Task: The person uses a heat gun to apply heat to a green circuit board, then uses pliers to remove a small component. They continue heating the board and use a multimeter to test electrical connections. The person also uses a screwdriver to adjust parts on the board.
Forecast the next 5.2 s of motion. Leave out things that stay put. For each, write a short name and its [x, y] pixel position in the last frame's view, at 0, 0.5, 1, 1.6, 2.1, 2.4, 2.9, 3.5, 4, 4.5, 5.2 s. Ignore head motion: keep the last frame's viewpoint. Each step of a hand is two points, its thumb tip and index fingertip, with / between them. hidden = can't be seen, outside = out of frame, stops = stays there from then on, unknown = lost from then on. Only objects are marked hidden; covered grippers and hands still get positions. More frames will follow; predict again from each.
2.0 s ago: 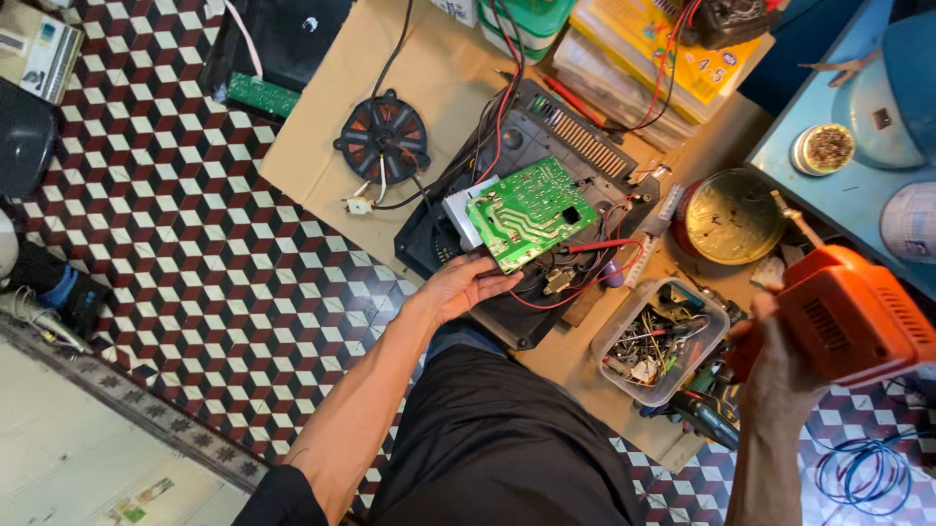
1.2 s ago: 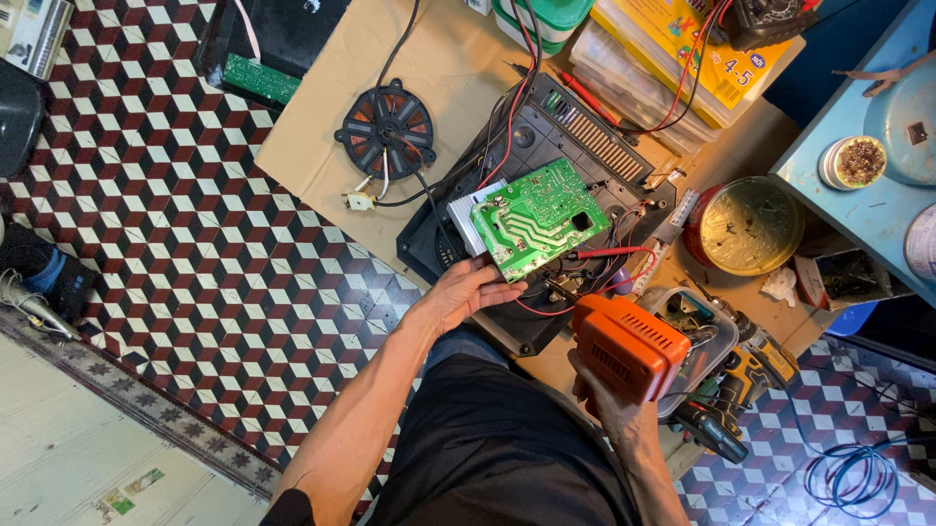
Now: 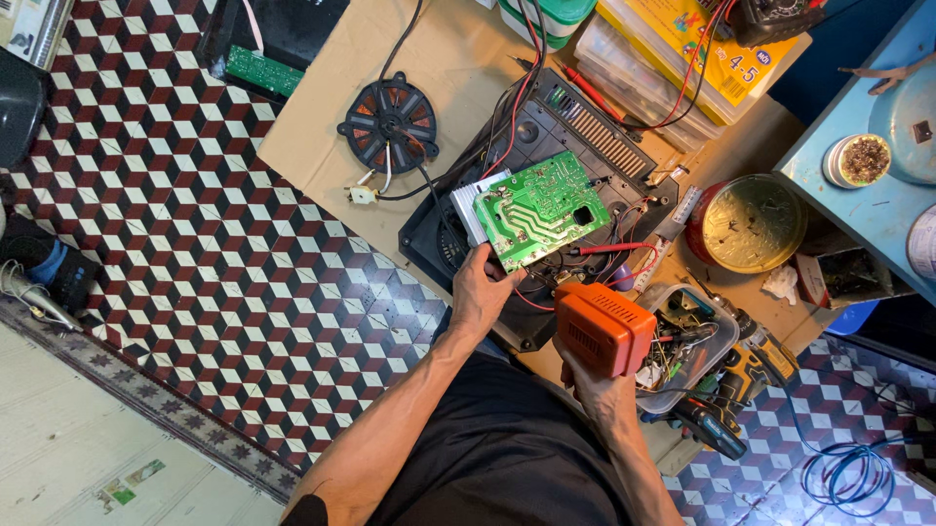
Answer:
right hand: [555, 341]/[575, 307] [557, 341]/[574, 308] [559, 339]/[577, 305] [560, 343]/[578, 310] [563, 340]/[578, 309] [562, 340]/[578, 308] [562, 340]/[583, 302] [563, 338]/[581, 303] [564, 344]/[584, 308] [569, 344]/[584, 309] [576, 347]/[581, 326]

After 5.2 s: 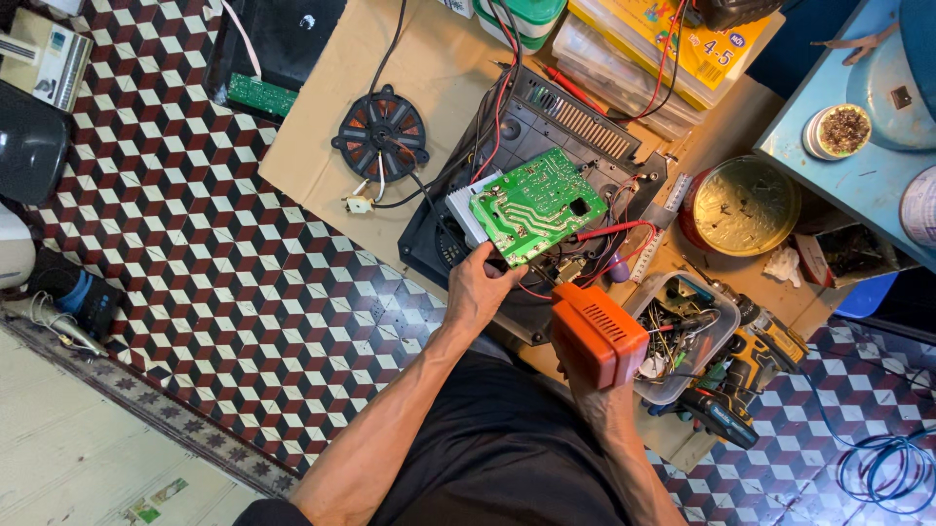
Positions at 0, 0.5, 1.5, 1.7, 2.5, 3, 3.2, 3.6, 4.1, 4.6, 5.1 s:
orange soldering gun: [598, 335] [602, 334] [610, 344] [616, 343] [609, 346] [615, 336] [613, 327] stops
left hand: [524, 270]/[507, 253] [523, 271]/[507, 259] [511, 240]/[511, 251] [513, 241]/[514, 257] [515, 246]/[521, 260] [506, 245]/[514, 255] [507, 246]/[515, 253] [508, 246]/[514, 251] [510, 249]/[514, 251] [511, 258]/[517, 254] [543, 269]/[504, 245]
right hand: [565, 338]/[568, 316] [552, 343]/[576, 308] [559, 347]/[563, 338] [563, 341]/[565, 336] [561, 349]/[570, 340] [569, 341]/[577, 336] [565, 333]/[572, 331] [566, 334]/[580, 319] [566, 334]/[574, 328] stops

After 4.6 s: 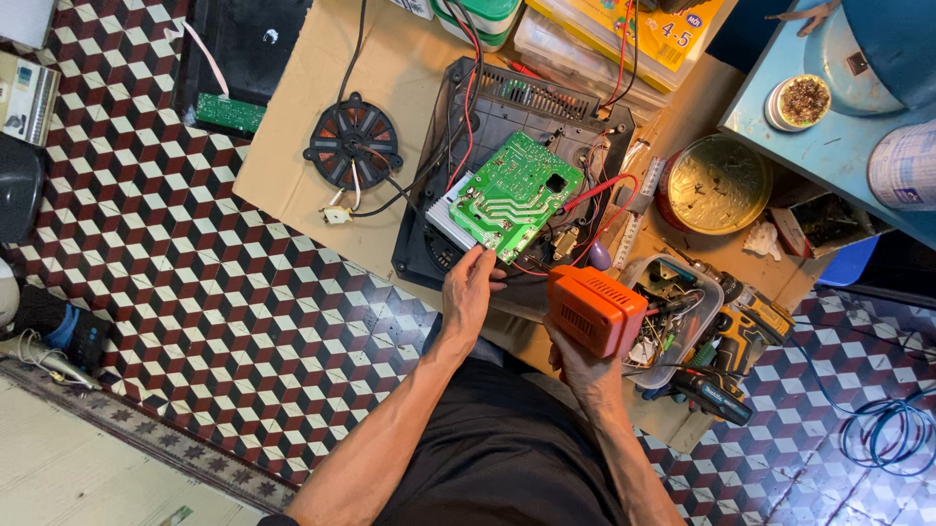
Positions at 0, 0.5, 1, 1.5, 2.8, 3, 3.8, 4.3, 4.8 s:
orange soldering gun: [595, 311] [594, 308] [597, 306] [596, 301] [598, 288] stops
left hand: [488, 253]/[495, 248] [522, 261]/[482, 241] [519, 259]/[489, 246] stops
right hand: [546, 326]/[560, 308] [548, 320]/[559, 315] [550, 319]/[556, 319] [550, 315]/[555, 324] [553, 307]/[564, 323] stops

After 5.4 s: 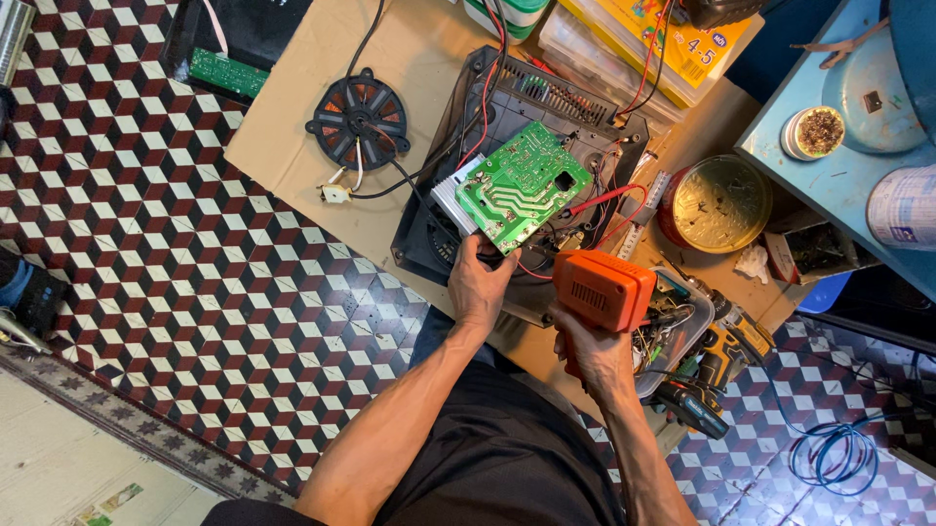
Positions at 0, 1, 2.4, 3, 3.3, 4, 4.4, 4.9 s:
orange soldering gun: [603, 292] [605, 293] [647, 326] [740, 395] [703, 361] [686, 323] [681, 336] [681, 336]
right hand: [555, 307]/[560, 319] [556, 309]/[561, 308] [596, 327]/[592, 324] [715, 374]/[689, 372] [680, 349]/[661, 352] [666, 338]/[657, 358] [638, 326]/[646, 327] [692, 402]/[681, 399]

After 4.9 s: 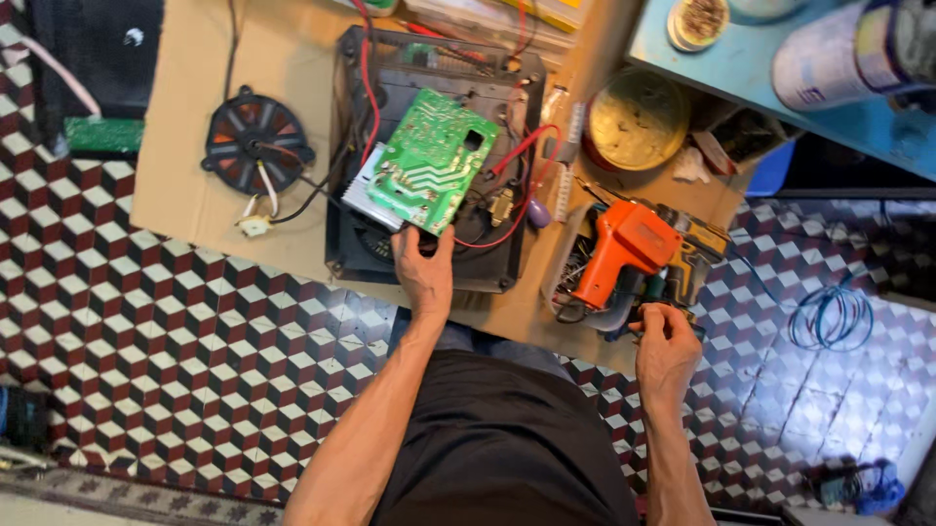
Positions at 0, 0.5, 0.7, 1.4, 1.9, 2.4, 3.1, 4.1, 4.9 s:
orange soldering gun: [629, 245] [629, 245] [629, 245] [629, 245] [650, 266] [773, 317] [713, 221] [710, 209] [710, 209]
green circuit board with heatsink: [431, 161] [425, 174] stops
left hand: [452, 229]/[427, 223] [442, 240]/[417, 240] [441, 242]/[419, 242] [409, 266]/[392, 241] [407, 253]/[400, 244] [440, 280]/[453, 295] [475, 292]/[481, 302] [525, 339]/[528, 316] [531, 342]/[535, 313]
right hand: [651, 310]/[643, 311] [638, 332]/[632, 322] [641, 331]/[635, 322] [650, 281]/[637, 290] [650, 298]/[625, 291] [772, 342]/[736, 337] [754, 212]/[720, 220] [569, 369]/[578, 339] [654, 372]/[647, 364]

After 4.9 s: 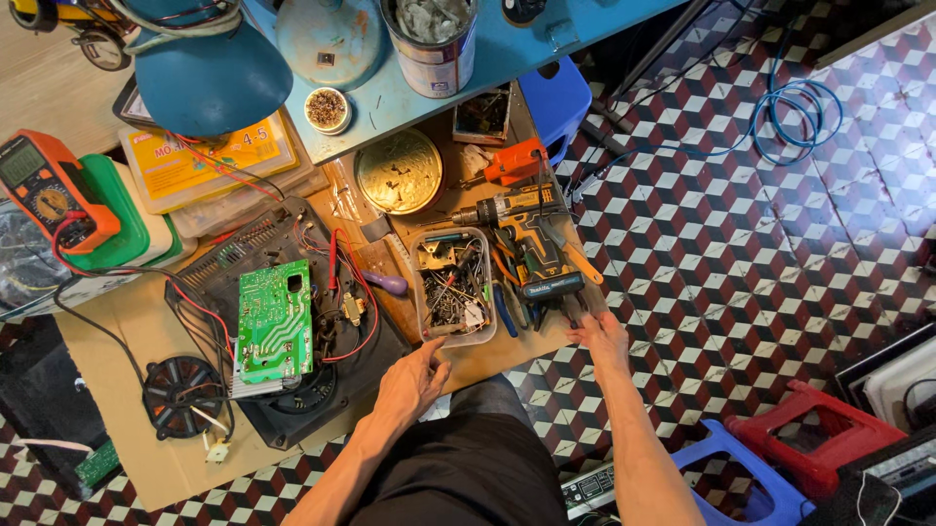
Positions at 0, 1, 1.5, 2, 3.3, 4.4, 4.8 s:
green circuit board with heatsink: [273, 323] [273, 323] [273, 323] [258, 302] [269, 306] stops
red-handled pliers: [575, 308] [425, 336] [347, 345] [339, 362] [329, 393] [307, 370] [336, 356]
left hand: [447, 366]/[440, 339] [385, 353]/[407, 346] [301, 369]/[310, 357] [297, 351]/[316, 345] [307, 360]/[318, 360] [300, 350]/[316, 352] [301, 346]/[316, 347]
right hand: [582, 305]/[580, 302] [419, 369]/[441, 387] [338, 362]/[369, 371] [331, 379]/[346, 393] [320, 393]/[319, 414] [321, 357]/[303, 377] [326, 371]/[343, 392]

